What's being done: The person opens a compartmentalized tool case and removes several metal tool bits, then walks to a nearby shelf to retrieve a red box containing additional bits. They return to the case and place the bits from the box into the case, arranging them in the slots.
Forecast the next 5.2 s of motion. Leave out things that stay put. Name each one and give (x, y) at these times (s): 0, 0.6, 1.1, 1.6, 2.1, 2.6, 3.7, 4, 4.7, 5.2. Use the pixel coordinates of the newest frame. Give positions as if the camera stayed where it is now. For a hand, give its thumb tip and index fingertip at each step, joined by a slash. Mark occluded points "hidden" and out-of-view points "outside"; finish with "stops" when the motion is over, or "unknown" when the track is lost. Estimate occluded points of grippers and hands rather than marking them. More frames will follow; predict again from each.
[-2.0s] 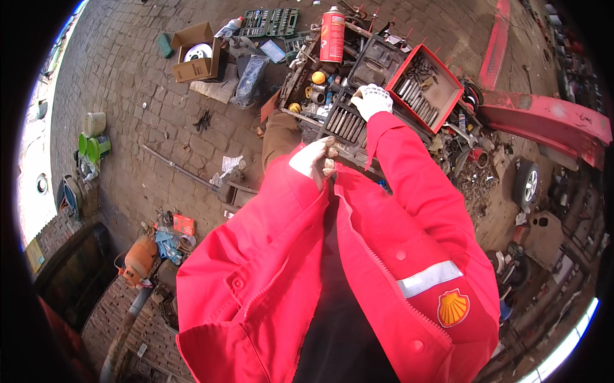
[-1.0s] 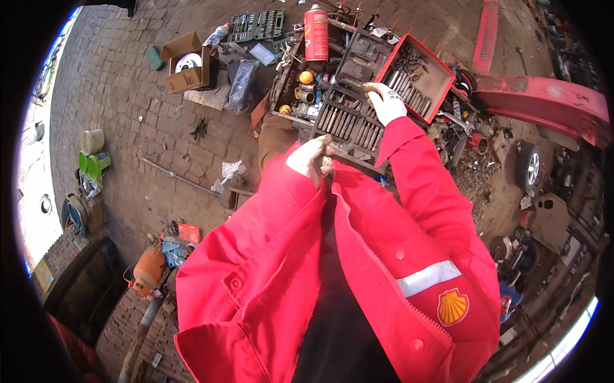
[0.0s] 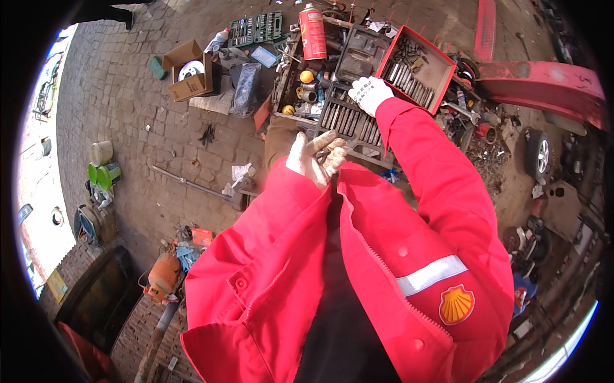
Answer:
short metal tool bit: hidden hidden (368, 138) (364, 150) (360, 149) (353, 154) hidden hidden hidden hidden
left hand: (296, 131)/(331, 135) (322, 136)/(339, 138) (349, 150)/(356, 146) (356, 161)/(354, 146) (351, 158)/(351, 145) (351, 164)/(348, 150) (332, 152)/(336, 145) (328, 151)/(332, 145) (285, 129)/(338, 117) (285, 131)/(342, 117)
right hand: (360, 98)/(358, 97) (350, 106)/(346, 100) (371, 147)/(355, 134) (371, 156)/(363, 144) (369, 156)/(360, 141) (360, 156)/(356, 146) (359, 96)/(360, 92) (360, 100)/(367, 96) (371, 136)/(376, 122) (348, 154)/(359, 128)

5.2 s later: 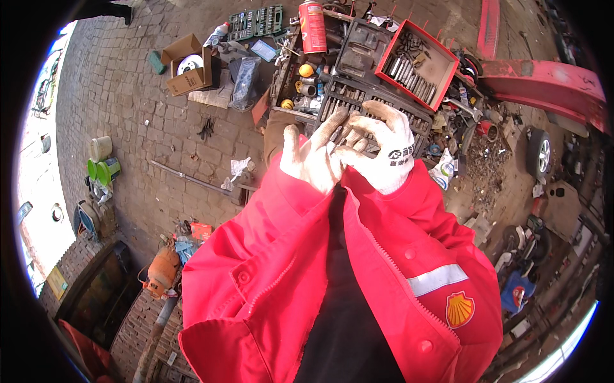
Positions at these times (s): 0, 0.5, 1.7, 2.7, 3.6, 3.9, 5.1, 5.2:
short metal tool bit: (342, 145) (352, 142) (358, 155) hidden hidden hidden hidden hidden
short metal tool bit: (336, 134) hidden hidden hidden (327, 142) (333, 142) (359, 165) (358, 166)
left hand: (282, 126)/(342, 112) (305, 132)/(353, 118) (344, 151)/(367, 147) (325, 137)/(338, 142) (287, 124)/(329, 113) (273, 128)/(329, 103) (343, 168)/(372, 163) (340, 168)/(369, 163)
right hand: (347, 150)/(359, 123) (347, 156)/(363, 125) (351, 179)/(359, 138) (352, 104)/(361, 92) (366, 121)/(373, 105) (343, 158)/(354, 129) (349, 185)/(361, 146) (349, 184)/(360, 145)

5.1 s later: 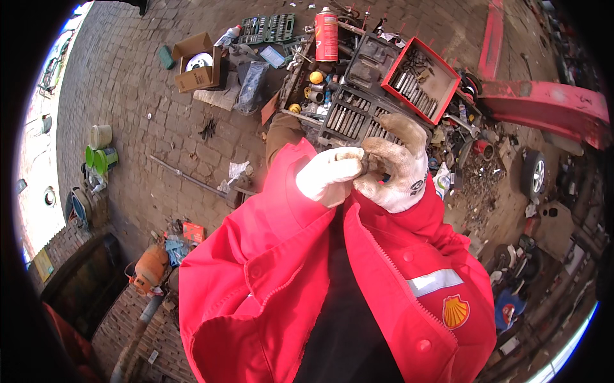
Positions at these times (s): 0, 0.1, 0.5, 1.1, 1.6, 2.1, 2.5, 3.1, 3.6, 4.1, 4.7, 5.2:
left hand: (353, 164)/(379, 162) (350, 164)/(376, 162) (350, 159)/(375, 159) (349, 162)/(379, 161) (344, 159)/(367, 158) (316, 142)/(330, 142) (312, 142)/(322, 142) (319, 138)/(326, 138) (306, 130)/(318, 130) (314, 124)/(327, 125) (315, 129)/(325, 131) (306, 130)/(318, 131)
right hand: (357, 181)/(372, 144) (357, 181)/(370, 143) (355, 184)/(362, 147) (360, 180)/(366, 145) (355, 176)/(363, 145) (368, 127)/(377, 116) (354, 109)/(361, 96) (360, 108)/(360, 96) (404, 133)/(405, 124) (417, 159)/(421, 150) (346, 132)/(354, 112) (340, 130)/(348, 111)

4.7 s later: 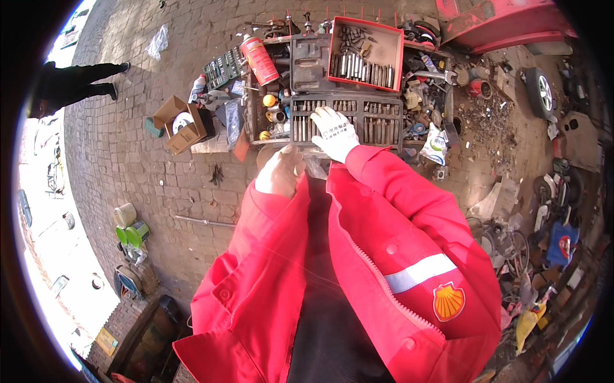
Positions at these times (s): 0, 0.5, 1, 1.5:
right hand: (316, 138)/(315, 116) (309, 138)/(309, 117) (328, 141)/(333, 116) (326, 139)/(332, 114)

